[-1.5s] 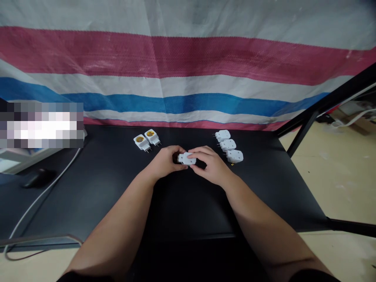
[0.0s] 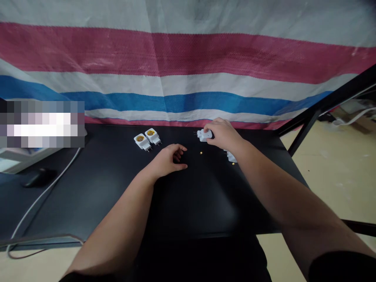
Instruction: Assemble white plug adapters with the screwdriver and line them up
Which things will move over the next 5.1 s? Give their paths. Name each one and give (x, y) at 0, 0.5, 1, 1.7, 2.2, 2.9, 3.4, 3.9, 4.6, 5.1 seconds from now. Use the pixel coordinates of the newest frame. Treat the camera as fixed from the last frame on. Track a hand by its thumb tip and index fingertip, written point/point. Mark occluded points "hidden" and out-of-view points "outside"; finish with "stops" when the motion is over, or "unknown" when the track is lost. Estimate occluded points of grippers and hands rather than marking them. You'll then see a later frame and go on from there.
white plug adapter body: (153, 136) (153, 136) (153, 136) (156, 137) (175, 141) (193, 167) (194, 169) (195, 171) (196, 173) (194, 166)
white adapter back cover: hidden hidden hidden hidden (174, 142) (192, 165) (194, 168) (195, 170) (196, 172) (195, 165)
small dark-handled screwdriver: hidden hidden hidden (170, 171) (199, 156) (202, 148) (199, 154) (203, 154) (199, 155) (205, 154)
tiny brass piece: (201, 153) (201, 152) (203, 149) (206, 143) hidden hidden hidden hidden hidden hidden
left hand: (186, 166)/(187, 151) (186, 166)/(187, 152) (186, 164)/(187, 153) (157, 140)/(158, 134) (174, 147)/(169, 131) (190, 171)/(195, 158) (191, 173)/(199, 164) unknown
right hand: (208, 138)/(204, 133) (208, 157)/(202, 154) (204, 155)/(203, 148) (179, 172)/(171, 165) (199, 155)/(199, 152) (204, 147)/(203, 135) (196, 156)/(196, 146) (196, 152)/(203, 146) (197, 155)/(193, 146) (200, 156)/(199, 148)

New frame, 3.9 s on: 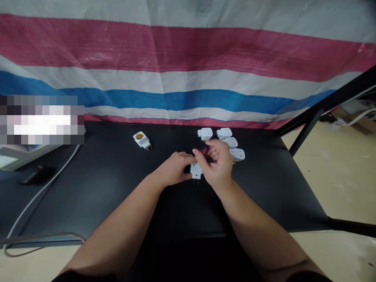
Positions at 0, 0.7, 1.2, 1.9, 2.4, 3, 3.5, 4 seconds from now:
small dark-handled screwdriver: (203, 153) (199, 154) (205, 153) (203, 155) (208, 157) (207, 159) stops
right hand: (196, 151)/(203, 145) (197, 154)/(193, 144) (200, 154)/(199, 146) (204, 155)/(193, 149) (211, 147)/(202, 155) (209, 154)/(202, 157) (207, 156)/(205, 152) (210, 150)/(206, 157)

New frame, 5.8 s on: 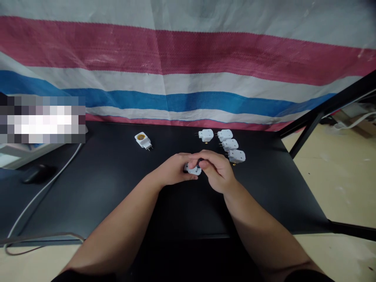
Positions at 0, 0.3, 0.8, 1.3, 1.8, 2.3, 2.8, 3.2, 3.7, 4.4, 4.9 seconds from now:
white plug adapter body: (193, 169) (192, 168) (192, 170) (192, 170) (193, 170) (192, 169) (193, 170) (195, 171) (197, 173) (198, 175) (198, 176)
white adapter back cover: (193, 169) (192, 168) (193, 170) (193, 170) (193, 169) (193, 169) (193, 170) (196, 171) (198, 173) (199, 175) (199, 176)
small dark-handled screwdriver: (199, 163) (201, 162) (203, 161) (203, 163) (205, 160) (207, 165) (209, 162) (210, 159) (212, 155) (204, 162) (197, 163)
left hand: (199, 177)/(200, 168) (198, 178)/(199, 170) (198, 179)/(196, 172) (199, 179)/(195, 174) (198, 180)/(201, 166) (199, 180)/(199, 172) (199, 180)/(199, 171) (199, 180)/(198, 172) (198, 184)/(202, 170) (201, 185)/(202, 173) (201, 187)/(202, 175)
right hand: (200, 161)/(191, 161) (202, 163)/(205, 159) (206, 155)/(192, 156) (206, 156)/(198, 169) (208, 151)/(197, 158) (210, 153)/(200, 162) (208, 160)/(201, 160) (208, 161)/(202, 161) (231, 140)/(216, 153) (195, 160)/(195, 157) (196, 163)/(190, 160)

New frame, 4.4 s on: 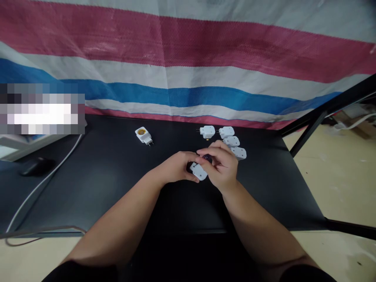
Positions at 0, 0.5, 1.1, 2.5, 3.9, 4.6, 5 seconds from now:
white plug adapter body: (199, 172) (199, 173) (200, 176) (188, 156) (188, 158) (178, 146) (187, 147)
white adapter back cover: (199, 172) (199, 173) (200, 176) (189, 156) (189, 157) (189, 166) (190, 165)
small dark-handled screwdriver: (206, 159) (199, 159) (204, 159) (212, 151) (179, 178) stops
left hand: (201, 182)/(203, 170) (201, 184)/(202, 172) (201, 186)/(203, 173) (192, 165)/(191, 153) (189, 167)/(188, 157) (186, 154)/(180, 144) (192, 157)/(184, 147)
right hand: (197, 157)/(197, 154) (198, 160)/(191, 156) (209, 153)/(198, 156) (215, 136)/(208, 146) (191, 166)/(189, 156) (194, 174)/(190, 163) (192, 156)/(193, 142)

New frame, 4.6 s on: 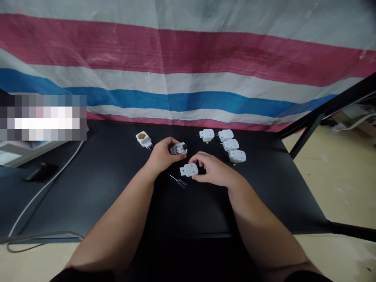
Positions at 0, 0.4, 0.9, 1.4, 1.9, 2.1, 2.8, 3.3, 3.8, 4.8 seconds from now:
white plug adapter body: (179, 149) (187, 150) (191, 154) (190, 155) (189, 150) (189, 149) (189, 152) (189, 152) (189, 151) (186, 148)
left hand: (187, 157)/(180, 147) (192, 160)/(184, 150) (191, 164)/(188, 150) (191, 167)/(195, 150) (189, 161)/(190, 144) (189, 161)/(190, 144) (193, 163)/(191, 147) (195, 164)/(193, 147) (195, 163)/(193, 145) (189, 155)/(188, 143)
right hand: (195, 177)/(190, 166) (192, 159)/(193, 145) (196, 156)/(193, 148) (194, 155)/(193, 152) (196, 154)/(198, 152) (194, 155)/(199, 154) (200, 151)/(199, 153) (195, 153)/(192, 152) (196, 153)/(196, 154) (198, 153)/(198, 153)

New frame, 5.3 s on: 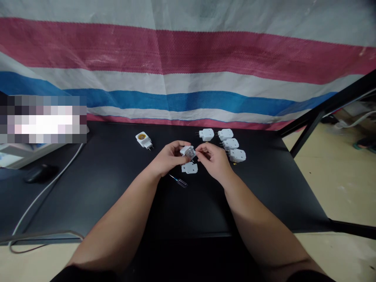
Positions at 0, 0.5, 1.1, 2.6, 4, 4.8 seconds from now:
white adapter back cover: (190, 168) (190, 168) (190, 168) (190, 168) (190, 154) (190, 155)
right hand: (197, 153)/(195, 152) (192, 154)/(198, 156) (192, 151)/(199, 153) (194, 151)/(201, 153) (191, 160)/(187, 154) (192, 160)/(185, 156)

